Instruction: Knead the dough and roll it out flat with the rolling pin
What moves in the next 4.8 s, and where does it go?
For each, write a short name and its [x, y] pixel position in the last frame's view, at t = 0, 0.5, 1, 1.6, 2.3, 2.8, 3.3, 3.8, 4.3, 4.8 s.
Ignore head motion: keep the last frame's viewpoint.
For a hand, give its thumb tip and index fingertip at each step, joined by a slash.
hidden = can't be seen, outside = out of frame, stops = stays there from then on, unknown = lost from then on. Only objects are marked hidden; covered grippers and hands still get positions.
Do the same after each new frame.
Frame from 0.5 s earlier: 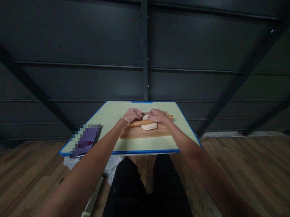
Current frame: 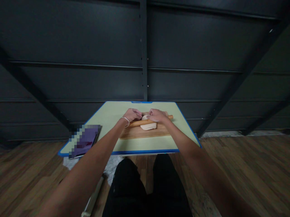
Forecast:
left hand: [142, 118]/[141, 115] [141, 117]/[141, 115] [141, 118]/[142, 116] [143, 119]/[142, 116] [141, 115]/[142, 116] [142, 112]/[139, 116] [140, 108]/[139, 111] [144, 109]/[142, 111] [144, 110]/[143, 111] [147, 111]/[145, 115]
right hand: [147, 117]/[149, 116] [147, 117]/[149, 116] [147, 117]/[149, 116] [147, 116]/[148, 117] [148, 110]/[152, 111] [148, 108]/[150, 110] [150, 107]/[151, 111] [149, 106]/[150, 109] [147, 110]/[149, 107] [147, 111]/[148, 108]

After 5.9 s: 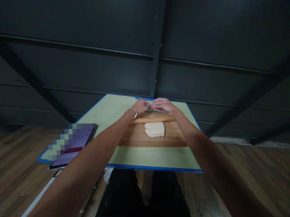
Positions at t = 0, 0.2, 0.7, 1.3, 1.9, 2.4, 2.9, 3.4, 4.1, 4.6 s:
left hand: [151, 106]/[149, 110] [148, 109]/[147, 110] [146, 107]/[149, 107] [146, 102]/[145, 105] [146, 103]/[145, 105] [148, 107]/[146, 109] [149, 108]/[147, 110] [148, 108]/[146, 110] [147, 106]/[146, 104] [148, 107]/[146, 107]
right hand: [153, 107]/[155, 103] [153, 107]/[154, 103] [154, 101]/[153, 101] [157, 104]/[155, 104] [155, 109]/[154, 109] [152, 108]/[151, 110] [152, 106]/[151, 107] [153, 106]/[153, 108] [154, 108]/[155, 105] [155, 109]/[156, 106]

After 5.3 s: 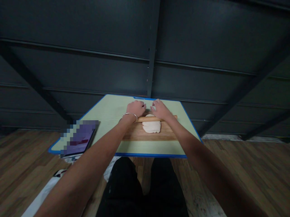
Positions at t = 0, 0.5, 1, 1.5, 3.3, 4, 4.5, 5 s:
wooden rolling pin: [151, 119] [151, 120] [151, 121] [151, 121] [150, 130] [150, 129] stops
left hand: [145, 105]/[142, 108] [144, 109]/[141, 111] [143, 111]/[140, 112] [144, 113]/[140, 115] [142, 126]/[140, 125] [147, 135]/[145, 125] [144, 126]/[147, 117] [143, 124]/[146, 113]
right hand: [151, 107]/[152, 107] [150, 110]/[152, 108] [150, 112]/[153, 111] [150, 113]/[152, 113] [148, 135]/[151, 119] [149, 139]/[152, 124] unknown

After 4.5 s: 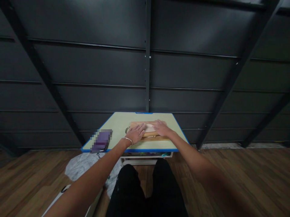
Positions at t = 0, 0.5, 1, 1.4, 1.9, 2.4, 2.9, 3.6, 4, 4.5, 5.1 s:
left hand: [144, 131]/[146, 125] [143, 131]/[145, 123] [148, 128]/[149, 126] [148, 130]/[150, 127] [149, 130]/[152, 127] [152, 133]/[154, 125] [150, 124]/[152, 124] [144, 119]/[143, 119] [144, 119]/[141, 119] [144, 122]/[141, 123] [144, 128]/[143, 129]

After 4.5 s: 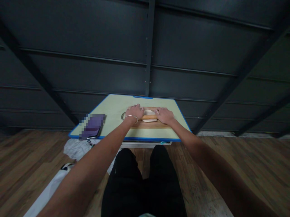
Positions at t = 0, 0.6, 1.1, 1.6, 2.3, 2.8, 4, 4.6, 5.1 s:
wooden rolling pin: [149, 117] [150, 121] [150, 123] [150, 122] [150, 120] [149, 118] [149, 115] stops
left hand: [143, 108]/[140, 108] [143, 115]/[141, 115] [143, 117]/[141, 117] [144, 116]/[141, 115] [143, 113]/[142, 113] [141, 110]/[141, 111] [139, 105]/[139, 105] [140, 102]/[140, 104] [141, 100]/[141, 102]
right hand: [155, 111]/[157, 112] [157, 117]/[158, 116] [157, 122]/[157, 118] [155, 120]/[156, 116] [155, 117]/[156, 114] [154, 114]/[154, 113] [150, 107]/[154, 108] [150, 101]/[154, 104] [149, 100]/[151, 102]

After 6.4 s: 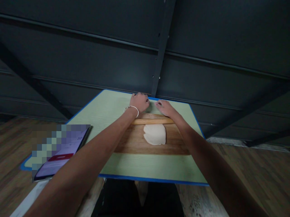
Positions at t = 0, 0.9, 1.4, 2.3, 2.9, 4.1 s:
wooden rolling pin: [154, 121] [154, 122] [154, 123] [155, 120] [155, 118] [154, 115]
left hand: [147, 100]/[146, 101] [152, 103]/[149, 105] [155, 108]/[150, 111] [149, 111]/[144, 112] [149, 109]/[144, 111] [147, 106]/[144, 107]

